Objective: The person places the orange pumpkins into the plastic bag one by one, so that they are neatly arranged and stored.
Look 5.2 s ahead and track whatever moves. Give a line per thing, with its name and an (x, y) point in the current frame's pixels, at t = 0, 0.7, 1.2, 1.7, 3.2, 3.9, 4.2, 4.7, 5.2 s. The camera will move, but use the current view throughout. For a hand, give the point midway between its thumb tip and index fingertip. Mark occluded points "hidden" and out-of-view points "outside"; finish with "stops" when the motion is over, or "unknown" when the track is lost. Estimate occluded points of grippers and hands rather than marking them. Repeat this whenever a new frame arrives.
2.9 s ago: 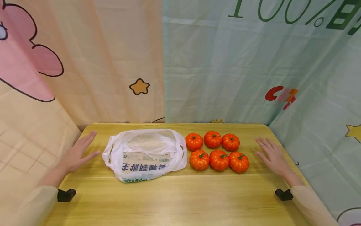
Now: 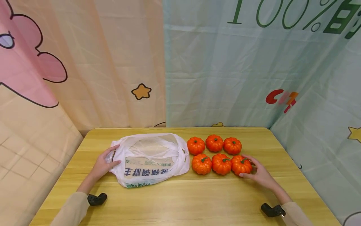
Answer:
small orange pumpkin: (241, 165) (244, 164) (245, 159) (238, 155) (194, 150) (168, 152) (159, 152) (147, 149) (139, 148)
right hand: (241, 165) (245, 164) (244, 159) (238, 155) (193, 150) (165, 152) (156, 151) (142, 149) (134, 148)

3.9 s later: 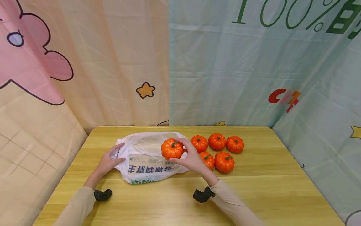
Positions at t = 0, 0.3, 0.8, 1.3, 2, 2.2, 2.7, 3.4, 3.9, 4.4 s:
small orange pumpkin: (172, 149) (163, 149) (151, 147) (143, 145) (138, 145) stops
right hand: (169, 150) (160, 148) (147, 146) (139, 145) (134, 146) (133, 146) (133, 146) (136, 146) (140, 145) (148, 144)

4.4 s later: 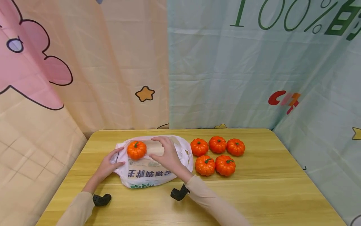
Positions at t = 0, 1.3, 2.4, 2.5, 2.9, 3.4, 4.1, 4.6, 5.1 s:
right hand: (148, 148) (193, 148) (234, 151) (236, 150) (238, 148) stops

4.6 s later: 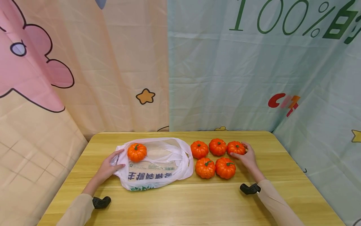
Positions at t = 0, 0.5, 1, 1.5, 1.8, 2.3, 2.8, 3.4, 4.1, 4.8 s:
small orange pumpkin: (236, 149) (238, 149) (240, 146) (234, 144) (228, 146) (213, 149) (195, 152) (177, 153) (163, 152) (158, 152)
right hand: (237, 148) (240, 148) (241, 145) (234, 143) (227, 145) (212, 149) (195, 152) (176, 152) (161, 150) (155, 151)

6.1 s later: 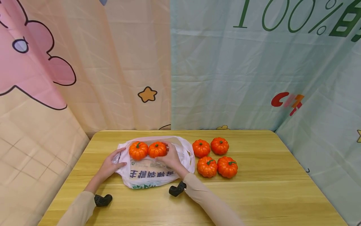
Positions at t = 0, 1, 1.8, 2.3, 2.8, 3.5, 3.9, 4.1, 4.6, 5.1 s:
right hand: (157, 150) (157, 150) (161, 150) (169, 148) (182, 148) (205, 149) (219, 150) (223, 152) (229, 155) (229, 158)

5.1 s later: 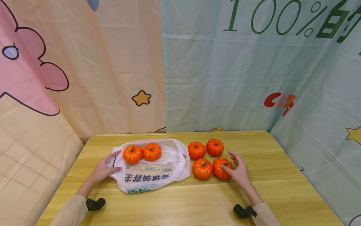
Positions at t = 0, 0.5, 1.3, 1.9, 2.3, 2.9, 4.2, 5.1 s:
small orange pumpkin: (222, 168) (222, 168) (223, 168) (223, 169) (223, 168) (223, 163) (193, 152) (170, 151)
right hand: (224, 159) (222, 162) (221, 165) (221, 166) (221, 166) (221, 161) (190, 151) (166, 150)

